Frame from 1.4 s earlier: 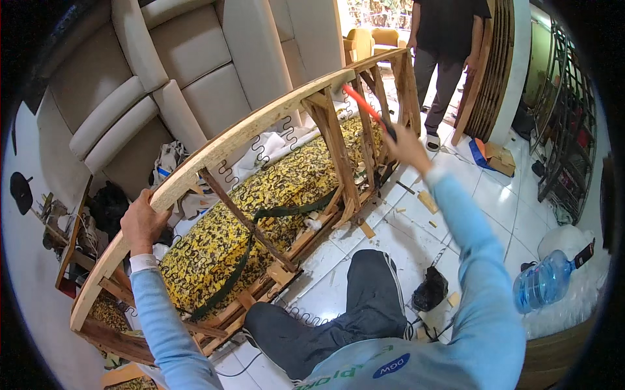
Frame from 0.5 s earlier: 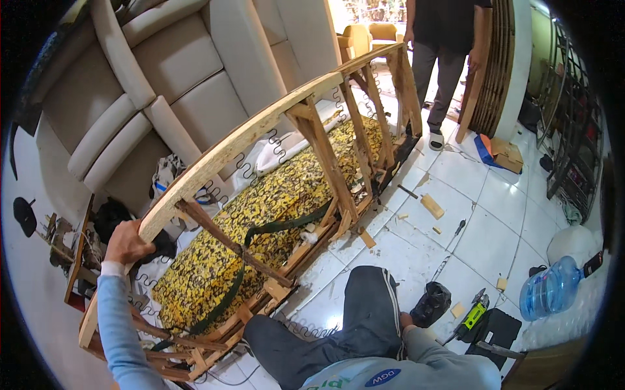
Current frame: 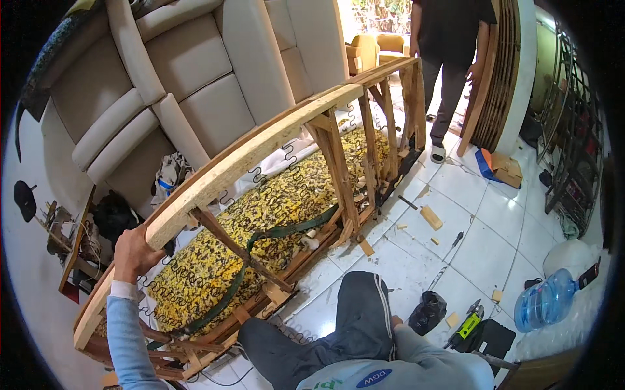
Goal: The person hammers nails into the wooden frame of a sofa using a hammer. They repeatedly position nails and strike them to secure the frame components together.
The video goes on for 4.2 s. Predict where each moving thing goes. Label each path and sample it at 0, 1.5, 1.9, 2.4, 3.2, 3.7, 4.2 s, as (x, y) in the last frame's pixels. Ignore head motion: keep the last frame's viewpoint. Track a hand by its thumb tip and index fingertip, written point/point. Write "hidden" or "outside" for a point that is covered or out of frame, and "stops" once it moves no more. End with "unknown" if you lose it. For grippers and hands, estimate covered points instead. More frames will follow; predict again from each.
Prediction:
left hand: (162, 249)/(151, 232) (159, 274)/(145, 250) (170, 270)/(147, 242) (116, 336)/(91, 318) (77, 326)/(68, 314) (72, 329)/(66, 319) (94, 332)/(76, 315)
right hand: (384, 315)/(388, 313) (260, 182)/(254, 159) (274, 168)/(252, 151) (276, 166)/(251, 150) (373, 240)/(376, 224) (405, 304)/(410, 306) (416, 319)/(422, 317)

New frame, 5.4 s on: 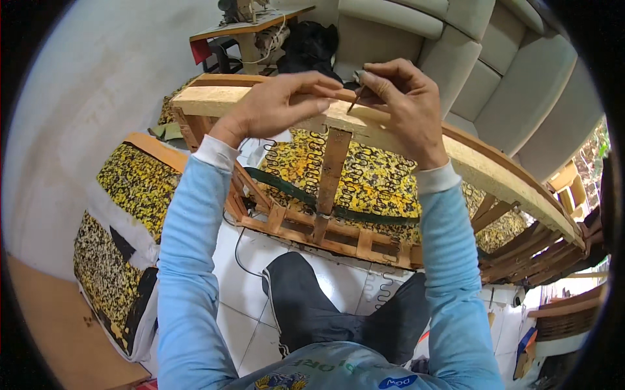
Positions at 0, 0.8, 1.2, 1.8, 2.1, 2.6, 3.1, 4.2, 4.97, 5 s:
hammer with orange handle: (425, 335) hidden hidden hidden (425, 334) (437, 327) (496, 154) (468, 43) (432, 96) (442, 75)
long steel nail: (355, 100) (361, 100) (358, 104) (345, 94) (334, 102) (339, 95) (356, 97) (348, 105) stops
left hand: (328, 103)/(338, 87) (355, 129)/(335, 119) (344, 95)/(349, 88) (335, 91)/(336, 95) (326, 92)/(329, 92) (332, 87)/(333, 89) (349, 97)/(347, 98) (347, 106)/(350, 109) (342, 107)/(346, 112) (342, 107)/(345, 112)
right hand: (368, 74)/(363, 69) (359, 77)/(355, 69) (351, 77)/(349, 65) (452, 254)/(456, 249) (415, 332)/(425, 338) (429, 327)/(423, 328) (499, 216)/(504, 185) (512, 142)/(501, 101) (491, 159)/(473, 123) (493, 154)/(477, 116)

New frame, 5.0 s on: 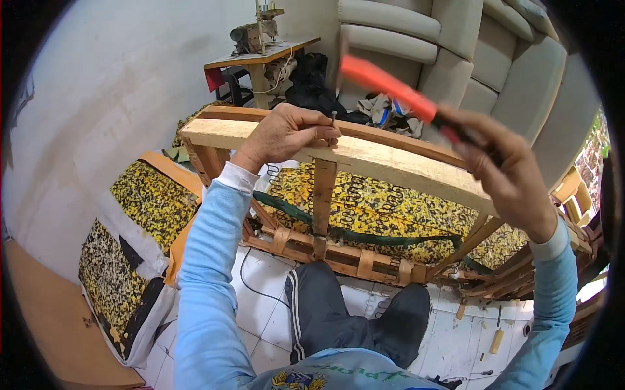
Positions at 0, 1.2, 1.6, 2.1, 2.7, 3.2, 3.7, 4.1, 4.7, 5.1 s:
hammer with orange handle: (402, 94) (470, 62) (372, 238) (439, 134) (533, 49) (585, 109) (539, 58) (543, 66) (521, 85) (581, 111)
left hand: (334, 131)/(338, 136) (312, 163)/(292, 123) (318, 162)/(290, 132) (318, 164)/(291, 130) (316, 165)/(290, 130) (320, 166)/(292, 130) (317, 168)/(294, 130) (321, 174)/(296, 130) (312, 179)/(298, 128) (295, 162)/(293, 130)
right hand: (462, 157)/(443, 125) (494, 143)/(484, 132) (427, 254)/(395, 246) (453, 204)/(443, 186) (533, 120)/(512, 131) (542, 119)/(513, 138) (531, 117)/(511, 112) (537, 122)/(515, 111) (497, 139)/(493, 138) (584, 97)/(566, 99)

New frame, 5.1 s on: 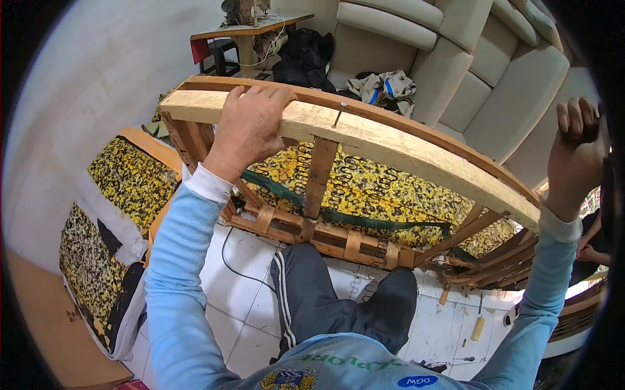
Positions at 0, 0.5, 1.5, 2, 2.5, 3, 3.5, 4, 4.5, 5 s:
hammer with orange handle: (592, 125) hidden (585, 107) (397, 130) (441, 115) (488, 165) (441, 316) (391, 352) (421, 307) (326, 215)
left hand: (288, 136)/(289, 100) (280, 121)/(291, 99) (282, 120)/(293, 98) (279, 114)/(290, 98) (285, 124)/(286, 82) (314, 148)/(316, 134) (307, 149)/(308, 138) (292, 133)/(301, 124) (302, 148)/(286, 104) (310, 145)/(288, 99)

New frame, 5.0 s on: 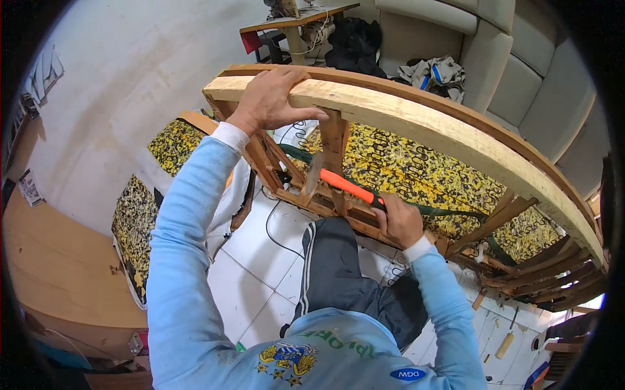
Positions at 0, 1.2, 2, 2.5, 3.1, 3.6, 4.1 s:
hammer with orange handle: (345, 185) (458, 303) (408, 350) stops
long steel nail: hidden hidden hidden hidden (402, 228) (310, 78) hidden
left hand: (322, 117)/(304, 80) (263, 88)/(265, 66) (286, 102)/(289, 72) (336, 178)/(335, 158) (392, 230)/(392, 220) (312, 74)/(314, 73) (281, 63)/(289, 56)
right hand: (373, 215)/(379, 203) (436, 320)/(438, 323) (430, 373)/(430, 375) (447, 359)/(449, 360) (425, 262)/(424, 256) (379, 266)/(383, 262) (436, 309)/(444, 309)

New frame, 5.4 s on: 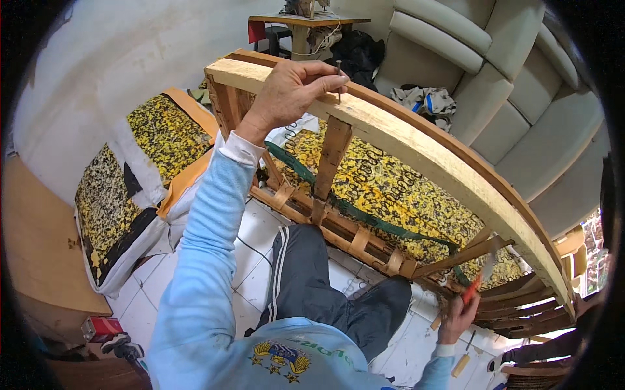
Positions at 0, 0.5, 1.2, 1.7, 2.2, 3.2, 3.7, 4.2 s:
hammer with orange handle: (474, 286) (412, 38) (429, 1) (398, 30) (374, 46) (370, 65) (355, 73) (376, 13)
long steel nail: (340, 83) (346, 87) (345, 88) (345, 89) (346, 93) stops
left hand: (341, 80)/(344, 79) (346, 85)/(351, 84) (347, 87)/(348, 87) (347, 88)/(348, 88) (344, 89)/(346, 91) (347, 98)/(345, 95) (334, 139)/(317, 85) (332, 140)/(317, 85)
right hand: (461, 300)/(467, 290) (480, 140)/(473, 92) (478, 103)/(465, 59) (480, 91)/(467, 64) (476, 102)/(458, 71) (465, 102)/(445, 74) (469, 114)/(450, 85) (499, 105)/(489, 68)

